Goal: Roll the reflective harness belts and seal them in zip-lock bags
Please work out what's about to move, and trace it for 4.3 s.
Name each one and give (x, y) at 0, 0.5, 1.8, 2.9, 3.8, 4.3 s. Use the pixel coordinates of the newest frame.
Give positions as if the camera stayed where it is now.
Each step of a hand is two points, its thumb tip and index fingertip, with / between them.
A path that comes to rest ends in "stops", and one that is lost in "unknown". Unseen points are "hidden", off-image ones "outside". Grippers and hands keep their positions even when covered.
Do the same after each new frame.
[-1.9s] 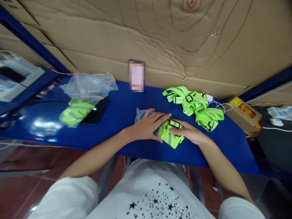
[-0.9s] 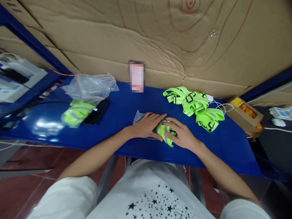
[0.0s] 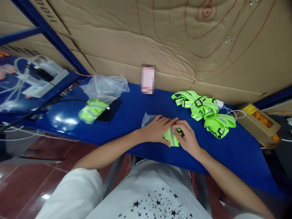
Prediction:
neon green reflective harness belt: (172, 136) (171, 127) (157, 126) (164, 128) (157, 133) (158, 147)
clear zip-lock bag: (154, 126) (155, 125) (155, 127) (162, 126) (157, 131) (160, 145)
left hand: (172, 145)/(177, 119) (174, 141)/(175, 113) (177, 144)/(182, 120) (174, 133)/(177, 113) (167, 119)/(168, 109) (172, 138)/(177, 123)
right hand: (174, 130)/(173, 128) (176, 133)/(174, 120) (175, 139)/(167, 141) (172, 136)/(168, 120) (177, 125)/(179, 131) (172, 131)/(171, 131)

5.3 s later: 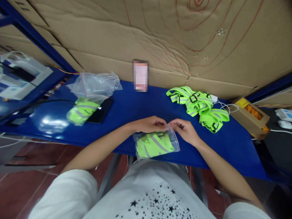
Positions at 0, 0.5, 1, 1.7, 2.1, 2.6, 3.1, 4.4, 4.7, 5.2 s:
neon green reflective harness belt: (154, 145) (155, 142) (156, 142) (156, 140) (156, 140) (156, 140) (156, 141) (156, 128) stops
clear zip-lock bag: (156, 143) (158, 140) (159, 140) (158, 138) (158, 138) (158, 139) (158, 139) (156, 126) stops
left hand: (170, 130)/(167, 133) (169, 121)/(168, 123) (170, 124)/(169, 125) (168, 121)/(168, 124) (168, 121)/(168, 123) (170, 123)/(169, 124) (169, 121)/(168, 122) (162, 108)/(162, 110) stops
right hand: (170, 124)/(169, 126) (168, 129)/(169, 128) (168, 127)/(169, 128) (169, 127)/(169, 128) (169, 126)/(169, 128) (168, 126)/(169, 127) (169, 125)/(170, 128) (175, 121)/(177, 125) stops

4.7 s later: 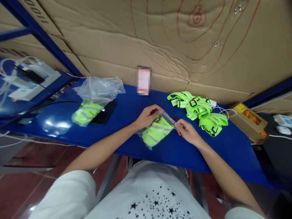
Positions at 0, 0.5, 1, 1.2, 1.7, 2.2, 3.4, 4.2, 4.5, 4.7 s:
neon green reflective harness belt: (156, 131) (156, 131) (157, 129) (157, 129) (157, 129) (157, 129) (112, 102) stops
clear zip-lock bag: (157, 128) (157, 129) (157, 127) (157, 127) (157, 127) (157, 127) (111, 101) stops
left hand: (164, 111)/(163, 113) (164, 112)/(162, 114) (155, 107)/(156, 102) (152, 105)/(153, 101) (147, 101)/(146, 101) (139, 97)/(139, 95) (119, 107)/(115, 94) (162, 111)/(163, 110) (165, 112)/(166, 112) (164, 112)/(165, 112)
right hand: (175, 123)/(178, 129) (175, 124)/(179, 129) (181, 120)/(179, 121) (179, 121)/(177, 124) (180, 122)/(177, 123) (183, 119)/(179, 118) (174, 125)/(172, 125) (193, 110)/(192, 95) (203, 96)/(198, 91) (205, 94)/(199, 88)

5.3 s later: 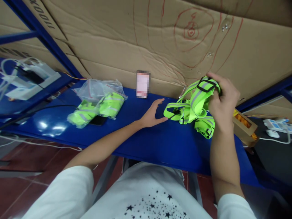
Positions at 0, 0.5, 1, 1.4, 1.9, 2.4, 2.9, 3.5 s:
neon green reflective harness belt: (194, 102) (197, 106) (192, 112) (201, 100) (196, 108) (194, 111) (182, 125) (172, 145)
left hand: (167, 120)/(165, 99) (166, 134)/(174, 107) (165, 138)/(175, 125) (165, 119)/(169, 115) (164, 112)/(158, 109) (161, 117)/(162, 116) (153, 96)/(154, 99) (163, 109)/(165, 104)
right hand: (214, 92)/(207, 75) (207, 83)/(211, 70) (209, 83)/(197, 81) (229, 74)/(220, 74) (225, 101)/(220, 87) (226, 109)/(208, 92) (218, 139)/(196, 138) (176, 114)/(173, 100)

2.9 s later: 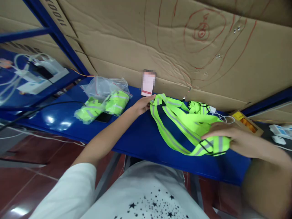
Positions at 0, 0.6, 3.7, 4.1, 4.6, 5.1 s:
neon green reflective harness belt: (187, 127) (177, 146) (162, 119) (159, 119) (159, 118) (157, 122)
left hand: (158, 95)/(159, 99) (169, 109)/(171, 104) (83, 79)/(90, 79) (95, 85)/(96, 82) (114, 100)/(109, 98) (89, 96)/(95, 94)
right hand: (224, 142)/(201, 140) (182, 115)/(180, 101) (238, 119)/(249, 114) (168, 116)/(161, 110) (150, 101)/(148, 98) (170, 124)/(168, 114)

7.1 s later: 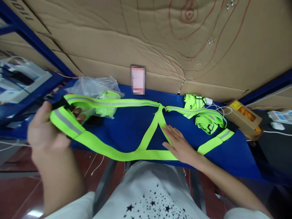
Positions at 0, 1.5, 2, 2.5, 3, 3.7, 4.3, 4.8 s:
neon green reflective harness belt: (155, 127) (158, 126) (162, 129) (164, 130) (164, 130) (164, 130) stops
left hand: (46, 103)/(70, 98) (68, 104)/(75, 96) (156, 114)/(164, 106) (158, 116)/(166, 109) (158, 117)/(166, 110) (158, 119)/(169, 108) (164, 127)/(167, 103) (167, 133)/(171, 106)
right hand: (164, 144)/(161, 128) (242, 123)/(250, 115) (186, 115)/(177, 103) (178, 118)/(169, 109) (177, 119)/(167, 110) (170, 122)/(162, 114) (166, 133)/(167, 111) (170, 128)/(174, 107)

